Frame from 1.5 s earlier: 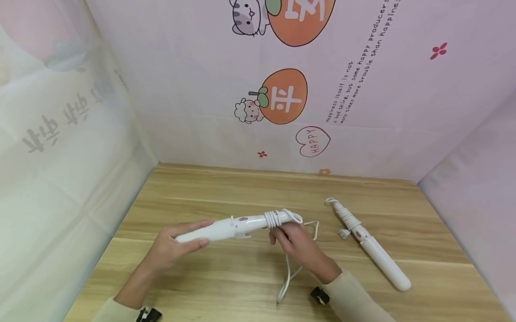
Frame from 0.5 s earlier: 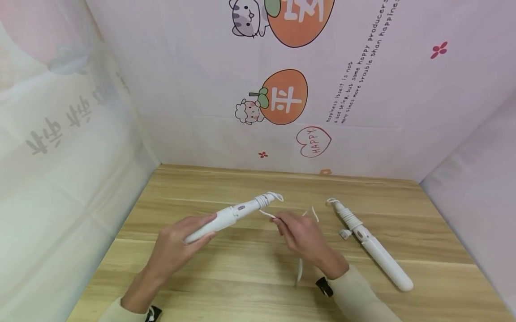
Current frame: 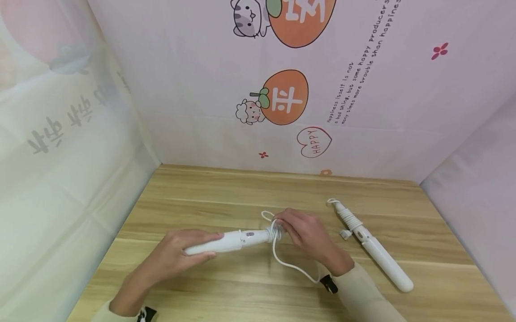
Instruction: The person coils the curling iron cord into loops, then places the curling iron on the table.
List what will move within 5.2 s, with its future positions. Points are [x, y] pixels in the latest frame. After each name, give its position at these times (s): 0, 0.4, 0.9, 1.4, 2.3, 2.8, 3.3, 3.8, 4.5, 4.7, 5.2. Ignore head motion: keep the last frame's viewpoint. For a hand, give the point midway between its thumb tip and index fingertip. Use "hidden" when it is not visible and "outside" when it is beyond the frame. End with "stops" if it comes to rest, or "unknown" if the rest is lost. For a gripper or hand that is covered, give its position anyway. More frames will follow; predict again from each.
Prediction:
white curling iron: [237, 240] [235, 249] [235, 249] [237, 227] [236, 220] [233, 216] [234, 228] [234, 239] [227, 228] stops
white power cord with plug: [276, 231] [276, 241] [284, 251] [285, 222] [279, 214] [282, 207] [286, 212] [292, 218] [285, 218] [282, 220] [279, 211]
left hand: [223, 247] [219, 253] [216, 248] [218, 231] [219, 225] [218, 224] [218, 233] [215, 242] [207, 234] stops
right hand: [281, 222] [277, 231] [274, 245] [279, 237] [269, 229] [274, 225] [292, 200] [313, 188] [290, 222] [286, 234] [293, 211]

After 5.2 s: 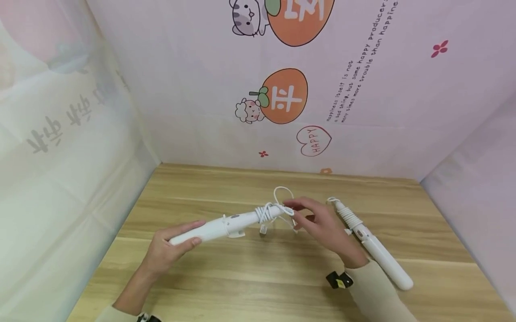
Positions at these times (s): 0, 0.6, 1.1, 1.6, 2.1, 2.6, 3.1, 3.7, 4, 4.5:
white curling iron: [226, 226] [227, 230] [241, 251] [234, 230] [230, 212] [223, 211] [234, 245] [234, 237] [234, 227] [233, 217]
white power cord with plug: [279, 210] [275, 213] [277, 239] [274, 229] [267, 218] [270, 215] [274, 233] [277, 234] [274, 223] [268, 221]
left hand: [206, 232] [207, 236] [221, 248] [214, 235] [215, 224] [211, 223] [219, 249] [214, 238] [215, 231] [217, 226]
right hand: [292, 210] [282, 214] [276, 226] [277, 230] [268, 225] [276, 225] [280, 226] [279, 233] [271, 234] [272, 234]

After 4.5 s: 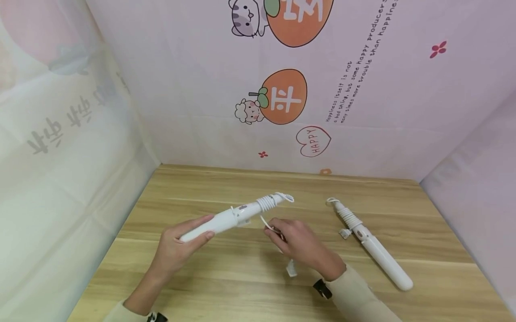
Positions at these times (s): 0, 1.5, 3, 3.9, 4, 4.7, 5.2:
white curling iron: [232, 217] [241, 255] [232, 208] [241, 236] [241, 237] [241, 203] [237, 196]
white power cord with plug: [268, 221] [275, 249] [270, 215] [274, 233] [274, 233] [272, 197] [264, 194]
left hand: [216, 226] [221, 252] [219, 218] [223, 236] [222, 235] [224, 212] [220, 210]
right hand: [272, 235] [274, 232] [276, 221] [274, 220] [273, 218] [271, 208] [271, 210]

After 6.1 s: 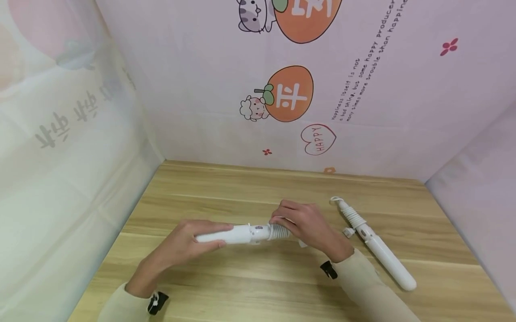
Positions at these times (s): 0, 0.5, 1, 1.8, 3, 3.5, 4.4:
white curling iron: [248, 233] [250, 248] [249, 222] [240, 206] [250, 254] [252, 231] [253, 219]
white power cord with plug: [279, 230] [284, 251] [277, 229] [268, 198] [283, 259] [285, 228] [280, 209]
left hand: [233, 238] [229, 245] [228, 226] [225, 218] [230, 249] [231, 231] [237, 227]
right hand: [276, 223] [279, 234] unknown

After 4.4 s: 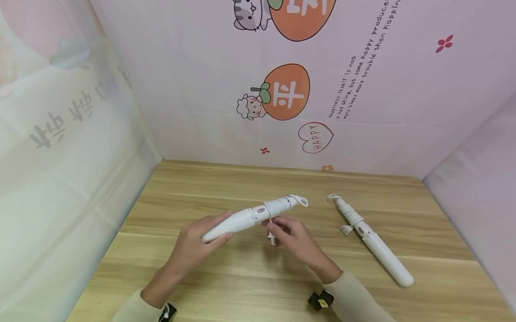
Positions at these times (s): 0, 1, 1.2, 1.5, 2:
white curling iron: [251, 217] [255, 213] [256, 212] [260, 209] [264, 208]
left hand: [235, 225] [237, 223] [237, 223] [242, 219] [253, 207]
right hand: [271, 226] [269, 222] [267, 223] [270, 221] [279, 220]

